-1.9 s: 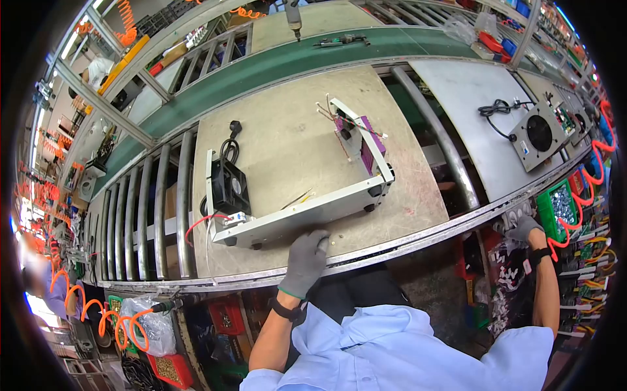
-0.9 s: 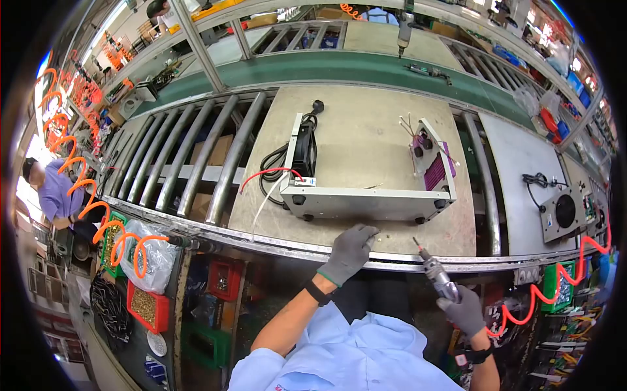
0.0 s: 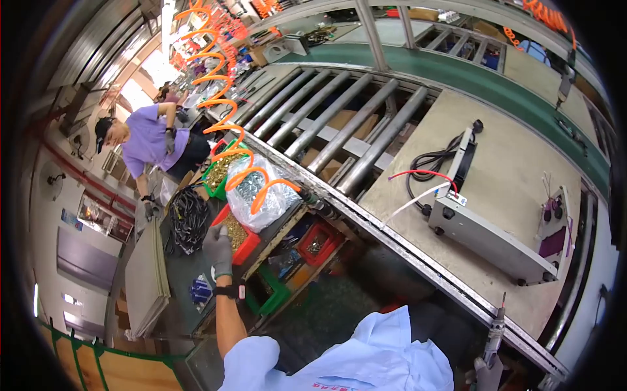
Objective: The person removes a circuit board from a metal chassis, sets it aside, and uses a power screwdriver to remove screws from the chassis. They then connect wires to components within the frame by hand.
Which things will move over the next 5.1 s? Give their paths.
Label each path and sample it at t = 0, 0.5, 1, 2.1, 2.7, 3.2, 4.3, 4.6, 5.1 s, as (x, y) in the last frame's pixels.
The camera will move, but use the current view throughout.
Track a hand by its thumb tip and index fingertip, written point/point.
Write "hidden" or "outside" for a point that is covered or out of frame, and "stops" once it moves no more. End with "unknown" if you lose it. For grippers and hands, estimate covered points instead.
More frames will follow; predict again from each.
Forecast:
silver power screwdriver: (494, 340) (477, 346) (455, 341) (446, 320) (452, 321) (451, 324) (462, 326) stops
left hand: (224, 229)/(224, 226) (465, 284)/(466, 285) (453, 290)/(452, 294) (263, 196)/(262, 196) (256, 203)/(253, 202) (252, 197)/(250, 197) (251, 208)/(252, 201) stops
right hand: (479, 359)/(479, 359) (459, 366)/(475, 358) (443, 369)/(450, 359) (431, 348)/(445, 337) (435, 350)/(448, 338) (435, 351)/(450, 339) (445, 352)/(458, 340) stops

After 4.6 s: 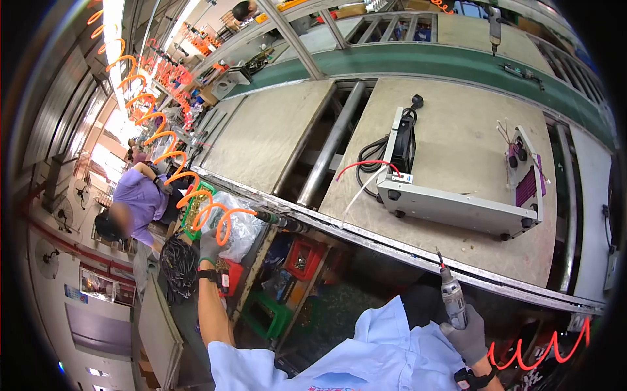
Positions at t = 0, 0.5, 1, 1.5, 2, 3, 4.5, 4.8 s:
silver power screwdriver: (453, 298) (450, 297) (466, 300) (490, 302) (484, 289) (480, 281) stops
small white standoffs: hidden hidden (343, 258) (440, 240) stops
left hand: (228, 242)/(225, 233) (227, 239)/(225, 234) (352, 259)/(355, 257) (453, 238)/(454, 233) (477, 194)/(481, 186) (492, 201)/(491, 204) stops
right hand: (443, 328)/(454, 315) (441, 327)/(453, 314) (453, 326)/(469, 309) (474, 327)/(486, 316) (465, 317)/(471, 313) (457, 307)/(461, 304) (458, 307)/(462, 303) (460, 309)/(465, 309)

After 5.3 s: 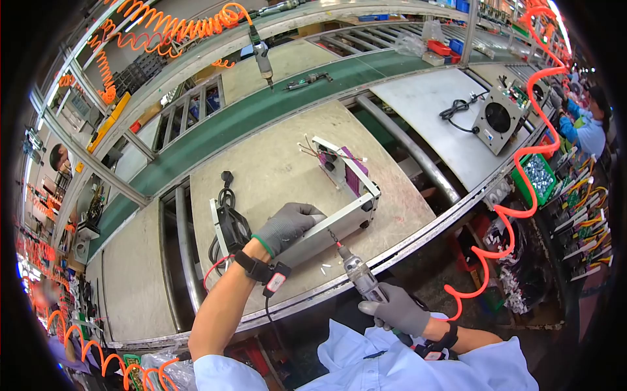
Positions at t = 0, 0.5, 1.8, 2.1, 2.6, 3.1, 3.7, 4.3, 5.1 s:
silver power screwdriver: (362, 279) (361, 279) (400, 281) (388, 297) (382, 304) (383, 283) (376, 271) (372, 268) (363, 264)
left hand: (323, 220)/(323, 223) (326, 220)/(324, 227) (353, 244)/(350, 240) (346, 267)/(349, 270) (336, 275)/(338, 284) (332, 266)/(324, 263) (301, 213)/(305, 210) (321, 204)/(320, 211) (340, 221)/(336, 227)
right hand: (361, 303)/(368, 304) (361, 302)/(367, 306) (402, 305)/(406, 296) (396, 322)/(399, 305) (396, 328)/(396, 320) (386, 307)/(391, 297) (377, 290)/(380, 285) (374, 286)/(376, 275) (370, 287)/(370, 289)

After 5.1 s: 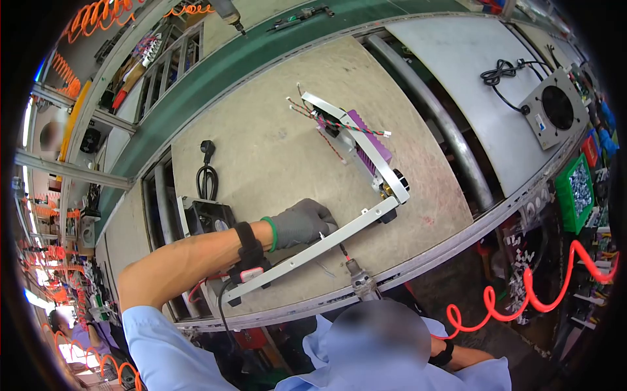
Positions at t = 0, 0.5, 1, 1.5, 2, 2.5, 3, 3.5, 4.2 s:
silver power screwdriver: (363, 284) (370, 291) (398, 308) (378, 330) (375, 330) (349, 333) (318, 337) (310, 340) (308, 341)
left hand: (338, 231)/(333, 232) (332, 232)/(328, 228) (345, 291)/(343, 283) (331, 295)/(335, 292) (326, 298)/(328, 290) (285, 314)/(288, 306) (243, 271)/(245, 269) (259, 271)/(257, 272) (261, 273)/(256, 276)
right hand: (366, 319)/(368, 313) (366, 319)/(372, 309) (392, 336)/(399, 324) (378, 360)/(388, 339) (376, 358)/(381, 342) (348, 362)/(356, 345) (315, 364)/(327, 351) (308, 367)/(318, 357) (307, 365)/(316, 358)

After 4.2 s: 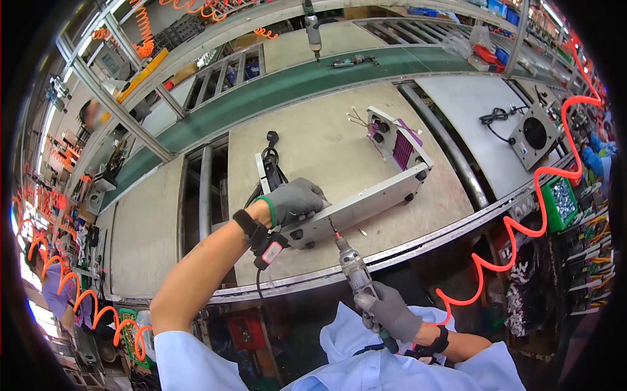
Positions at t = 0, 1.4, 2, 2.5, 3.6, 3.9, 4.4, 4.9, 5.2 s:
silver power screwdriver: (358, 275) (404, 278) (400, 282) (406, 272) (366, 274) stops
left hand: (330, 207)/(323, 212) (373, 231)/(377, 233) (365, 239)/(367, 247) (367, 235)/(365, 232) (327, 188)/(325, 192) (335, 198)/(328, 203) (330, 217)/(328, 220) (327, 222)/(326, 223) (328, 223)/(325, 223)
right hand: (356, 298)/(359, 301) (404, 303)/(407, 293) (405, 307)/(403, 298) (406, 296)/(408, 291) (366, 294)/(369, 290) stops

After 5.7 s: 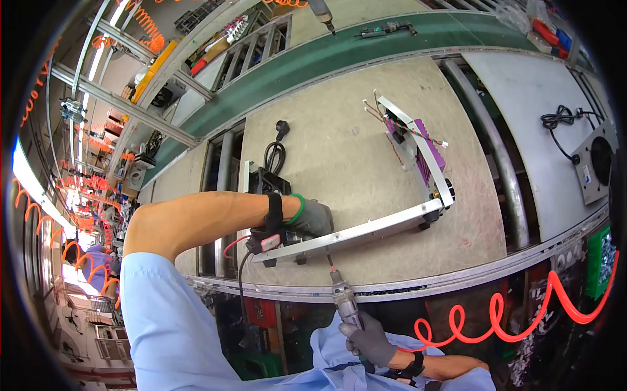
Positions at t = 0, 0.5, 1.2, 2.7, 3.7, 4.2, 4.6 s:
grey metal chassis with fan: (350, 236) (350, 236) (350, 236) (372, 229) (380, 220) stops
silver power screwdriver: (346, 303) (345, 304) (362, 320) hidden hidden hidden hidden
yellow, black and blue wires: (332, 219) (332, 219) (332, 219) (332, 219) (332, 219) (301, 196) (310, 192)
left hand: (315, 240)/(324, 240) (305, 235)/(313, 233) (355, 205)/(338, 211) (334, 250)/(315, 231) (313, 294)/(308, 281) (302, 311)/(294, 300) (294, 290)/(286, 273)
right hand: (340, 326)/(343, 323) (340, 325)/(343, 322) (362, 352)/(368, 332) (428, 296)/(433, 283) (306, 219)/(308, 232) (284, 214)/(296, 208) (295, 208)/(293, 199)

